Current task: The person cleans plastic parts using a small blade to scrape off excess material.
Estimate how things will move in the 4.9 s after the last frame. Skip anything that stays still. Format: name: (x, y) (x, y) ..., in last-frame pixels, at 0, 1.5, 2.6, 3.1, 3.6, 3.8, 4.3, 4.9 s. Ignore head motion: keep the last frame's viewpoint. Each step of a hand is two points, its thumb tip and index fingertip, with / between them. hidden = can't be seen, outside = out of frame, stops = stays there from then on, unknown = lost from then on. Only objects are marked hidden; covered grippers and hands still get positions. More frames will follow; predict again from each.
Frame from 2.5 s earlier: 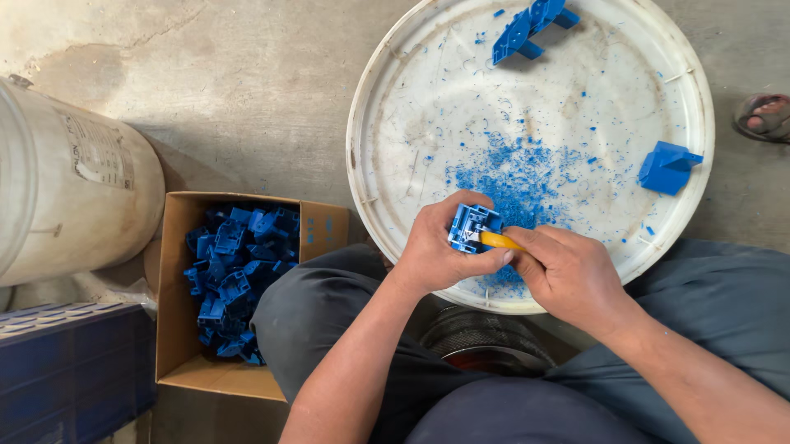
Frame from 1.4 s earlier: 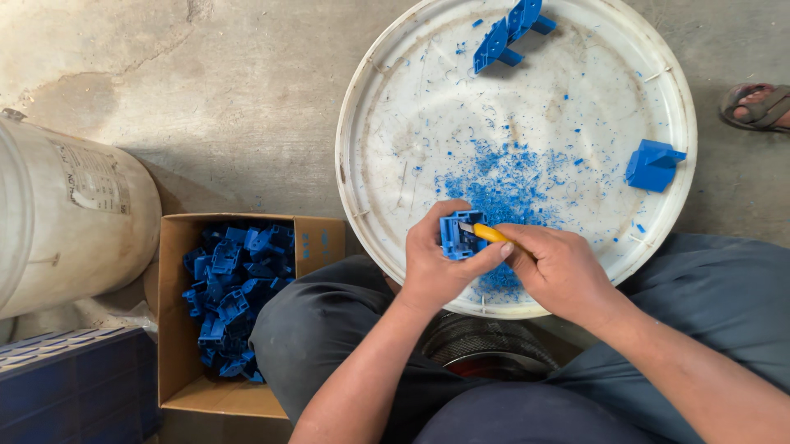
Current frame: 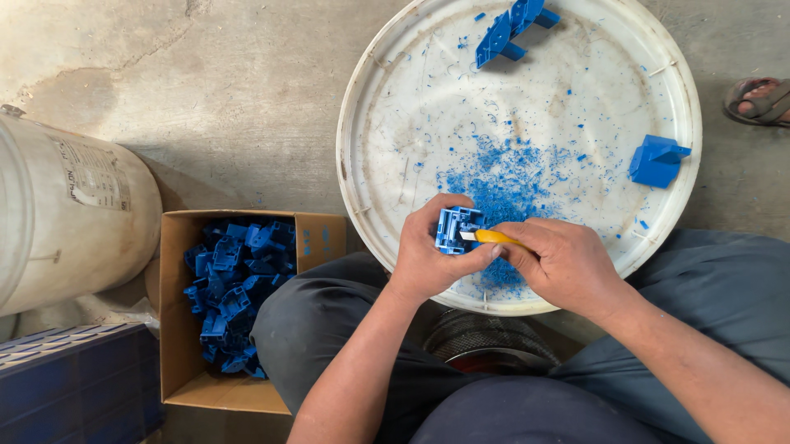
blue plastic molded part: (458, 231) (468, 243) (463, 235) (468, 238) (468, 239) (462, 229) stops
right hand: (501, 249)/(499, 229) (508, 244)/(508, 239) (513, 243)/(495, 217) (509, 240)/(510, 247) (508, 243)/(504, 242) (499, 235)/(497, 247) (510, 237)/(503, 221) (504, 244)/(497, 218)

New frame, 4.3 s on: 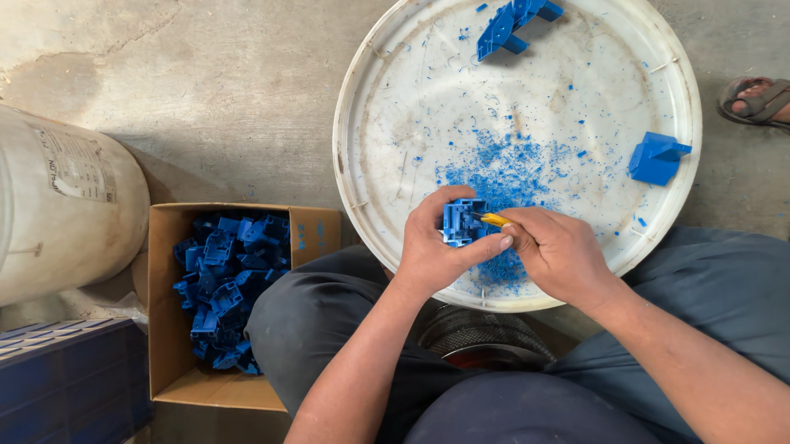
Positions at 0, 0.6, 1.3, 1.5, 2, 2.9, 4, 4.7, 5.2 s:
yellow utility knife: (495, 220) (491, 224) (489, 223) (488, 226) (487, 238) (488, 235) (502, 223) (490, 237) (492, 238)
left hand: (503, 241)/(477, 204) (499, 238)/(477, 201) (498, 237)/(476, 200) (494, 240)/(475, 199) (484, 254)/(481, 211) (491, 259)/(479, 211) (495, 242)/(469, 198) (496, 259)/(480, 207) (494, 265)/(480, 209)
right hand: (508, 230)/(502, 213) (503, 236)/(496, 211) (503, 234)/(494, 213) (502, 236)/(497, 218) (499, 244)/(500, 253) (500, 250)/(494, 226) (505, 236)/(504, 207) (504, 243)/(498, 232) (507, 247)/(502, 235)

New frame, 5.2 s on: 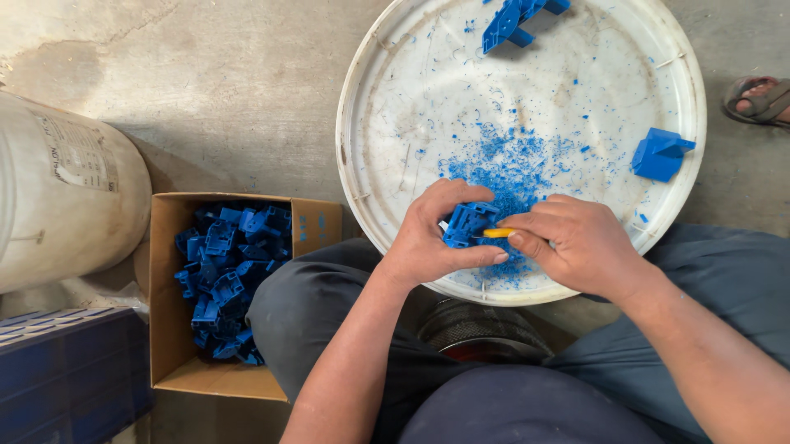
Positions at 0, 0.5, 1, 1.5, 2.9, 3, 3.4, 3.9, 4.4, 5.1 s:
yellow utility knife: (497, 232) (545, 198) (562, 273) (505, 279) (551, 277) (554, 274) (538, 279) (526, 284) (513, 311) (529, 274)
blue plastic molded part: (469, 226) (435, 247) (486, 305) (491, 298) (485, 275) (485, 274) (462, 277) (469, 280) (462, 272) (484, 270)
left hand: (500, 259)/(487, 202) (456, 274)/(435, 235) (505, 312)/(499, 274) (489, 313)/(489, 263) (496, 259)/(487, 251) (494, 261)/(480, 251) (478, 273)/(467, 250) (485, 277)/(478, 258) (480, 267)/(469, 250) (482, 245)/(488, 248)
right hand: (513, 240)/(508, 229) (559, 207)/(543, 200) (556, 292)/(540, 275) (489, 301)/(492, 252) (516, 308)/(512, 283) (532, 294)/(518, 277) (547, 289)/(534, 274) (532, 292)/(526, 279) (521, 317)/(515, 307) (532, 283)/(533, 270)

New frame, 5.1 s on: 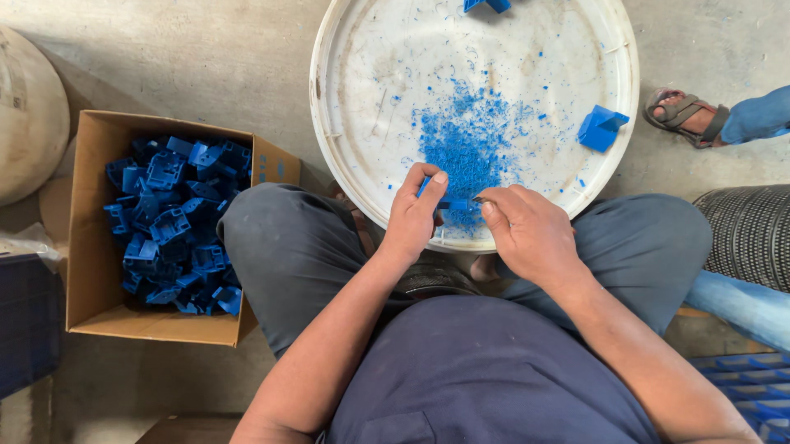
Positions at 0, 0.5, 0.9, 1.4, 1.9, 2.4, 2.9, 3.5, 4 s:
yellow utility knife: (479, 201) (489, 211) (485, 219) (491, 216) (490, 211) (481, 220) (508, 186) (518, 159) (528, 133)
blue plastic molded part: (438, 200) (449, 210) (449, 211) (444, 217) (441, 218) (440, 217) (225, 217) hidden hidden
blue plastic molded part: (485, 5) (485, 5) (485, 5) (485, 5) (485, 5) (485, 5) (485, 5) (491, 63) (495, 110)
left hand: (440, 175)/(443, 181) (439, 174)/(444, 191) (441, 174)/(444, 190) (437, 177)/(450, 192) (434, 176)/(436, 179) (435, 175)/(436, 179) (217, 197)/(202, 200) (467, 206)/(449, 167) (441, 173)/(422, 148)
right hand: (481, 207)/(482, 198) (458, 223)/(485, 209) (458, 222)/(493, 226) (467, 221)/(469, 203) (455, 235)/(485, 206) (452, 236)/(487, 227) (483, 193)/(491, 179) (490, 62)/(495, 36) (497, 162)/(501, 141)

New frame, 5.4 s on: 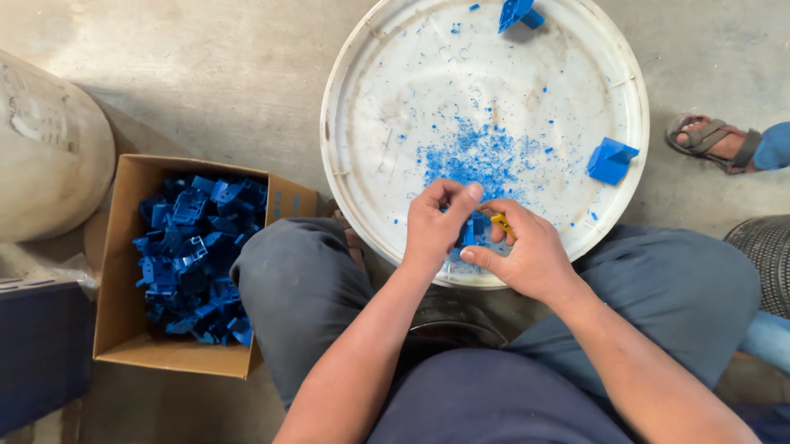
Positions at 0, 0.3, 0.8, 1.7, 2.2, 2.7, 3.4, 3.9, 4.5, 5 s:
yellow utility knife: (501, 223) (511, 225) (493, 227) (485, 233) (482, 239) (483, 236) (480, 247) (480, 241) (480, 246) (493, 238)
left hand: (470, 190)/(467, 205) (473, 199)/(476, 211) (454, 190)/(460, 190) (467, 194)/(467, 192) (465, 194)/(465, 193) (467, 193)/(467, 192) (468, 193)/(467, 193) (468, 193)/(466, 193) (466, 192)/(464, 192) (460, 191)/(458, 188)
right hand: (467, 253)/(484, 215) (474, 243)/(492, 215) (458, 267)/(480, 223) (452, 268)/(482, 234) (450, 263)/(487, 243) (450, 259)/(482, 243) (449, 259)/(483, 247) (450, 259)/(486, 249) (447, 259)/(488, 254) (463, 246)/(489, 243)

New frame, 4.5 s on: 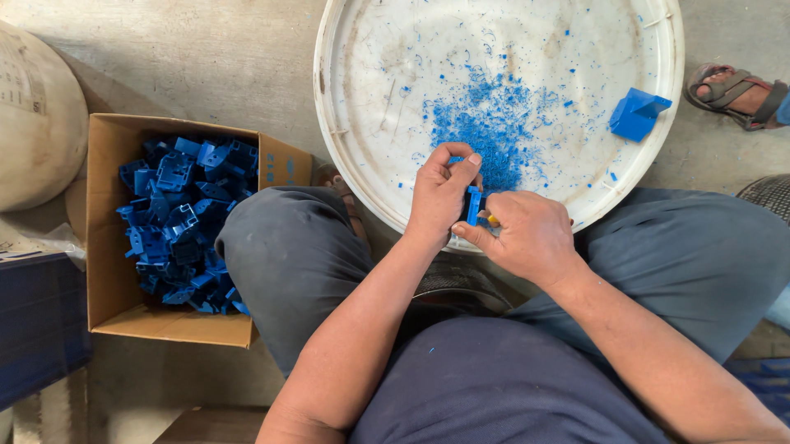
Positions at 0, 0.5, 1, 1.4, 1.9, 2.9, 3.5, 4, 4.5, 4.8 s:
yellow utility knife: (491, 218) (506, 210) (519, 185) (515, 192) (513, 194) (508, 200) (515, 201) (513, 198) (512, 206) hidden
blue plastic molded part: (474, 206) (475, 195) (480, 196) (483, 197) (484, 199) (490, 199) (479, 188) (492, 185) (490, 181) (474, 194)
left hand: (477, 158)/(476, 157) (471, 156)/(469, 153) (469, 156)/(476, 176) (472, 160)/(478, 177) (475, 158)/(478, 184) (483, 156)/(480, 188) (477, 155)/(480, 172) (485, 183)/(482, 183) (490, 179)/(486, 180) (459, 147)/(465, 165)
right hand: (455, 232)/(499, 227) (473, 218)/(501, 215) (478, 219)/(513, 185) (471, 229)/(511, 194) (467, 235)/(512, 197) (467, 233)/(519, 211) (482, 208)/(514, 213) (480, 206)/(517, 213) (486, 205)/(517, 218) (501, 200)/(498, 206)

